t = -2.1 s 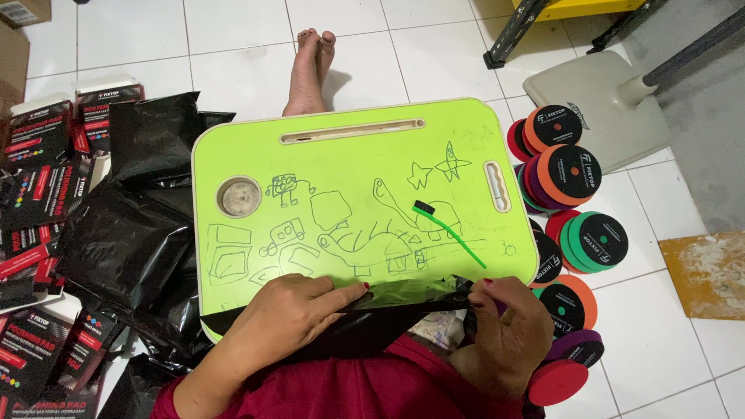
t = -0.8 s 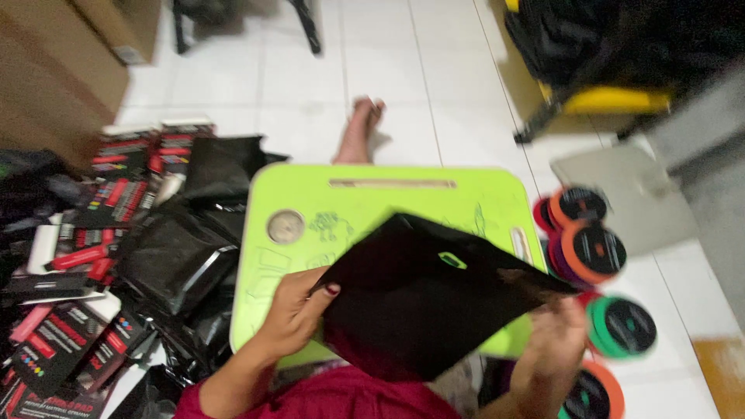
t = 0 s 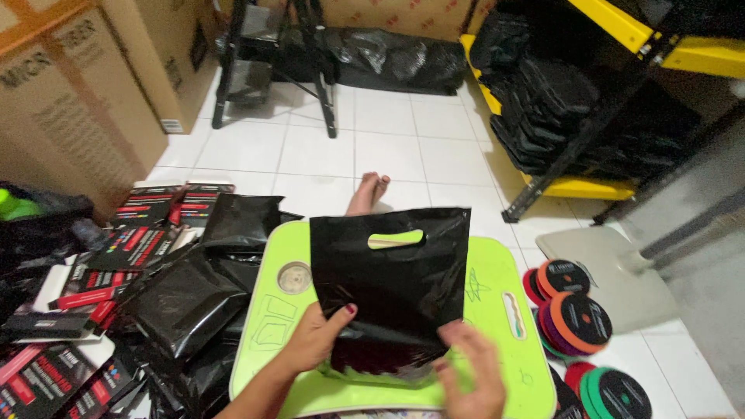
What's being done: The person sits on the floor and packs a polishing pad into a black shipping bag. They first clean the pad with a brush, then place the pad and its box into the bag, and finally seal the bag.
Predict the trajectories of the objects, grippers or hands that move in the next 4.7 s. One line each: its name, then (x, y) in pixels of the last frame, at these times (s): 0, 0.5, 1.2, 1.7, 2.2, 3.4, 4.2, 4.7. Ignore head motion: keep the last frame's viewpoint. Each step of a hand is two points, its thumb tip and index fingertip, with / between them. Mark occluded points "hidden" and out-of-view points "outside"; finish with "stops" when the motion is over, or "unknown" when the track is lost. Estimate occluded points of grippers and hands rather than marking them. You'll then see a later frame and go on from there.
black plastic shipping bag: (390, 293) (407, 360) (399, 317) (409, 297) (387, 380) (391, 383) (403, 382) (406, 349)
left hand: (351, 310)/(358, 310) (359, 353)/(349, 365) (338, 317)/(348, 317) (345, 306)/(328, 328) (340, 305)/(317, 331) (334, 401)/(338, 355) (354, 386)/(358, 351) (367, 369)/(366, 324)
right hand: (440, 358)/(445, 331) (522, 344)/(511, 337) (446, 337)/(444, 325) (456, 335)/(449, 332) (458, 336)/(467, 365) outside/(445, 388) (441, 398)/(440, 381) (453, 352)/(454, 334)

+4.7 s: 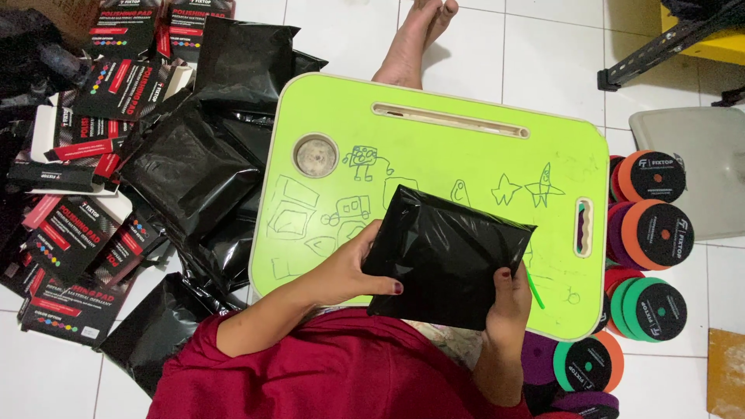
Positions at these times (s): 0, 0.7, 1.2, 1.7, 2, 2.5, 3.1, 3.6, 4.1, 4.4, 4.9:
black plastic shipping bag: (448, 258) (425, 241) (428, 244) (410, 241) (370, 279) (440, 311) (272, 312) (305, 297) (307, 307) (279, 327) (284, 335)
black and red polishing pad box: (72, 235) (72, 235) (72, 235) (72, 235) (72, 235) (72, 235) (72, 235) (72, 235) (72, 235) (72, 235) (327, 170)
left hand: (401, 286)/(404, 226) (405, 269)/(402, 224) (386, 255)/(390, 218) (387, 273)/(379, 202) (402, 280)/(382, 219) (424, 306)/(417, 248) (328, 292)/(296, 243) (357, 298)/(330, 255) (337, 292)/(321, 278) (349, 223)/(324, 183) (353, 183)/(353, 172)
right hand: (504, 266)/(506, 240) (490, 271)/(512, 240) (449, 308)/(500, 248) (455, 295)/(499, 254) (497, 282)/(520, 249) (515, 347)/(544, 311) (395, 282)/(387, 254) (408, 271)/(410, 243) (393, 307)/(412, 311) (377, 286)/(392, 270) (374, 218)/(381, 196)

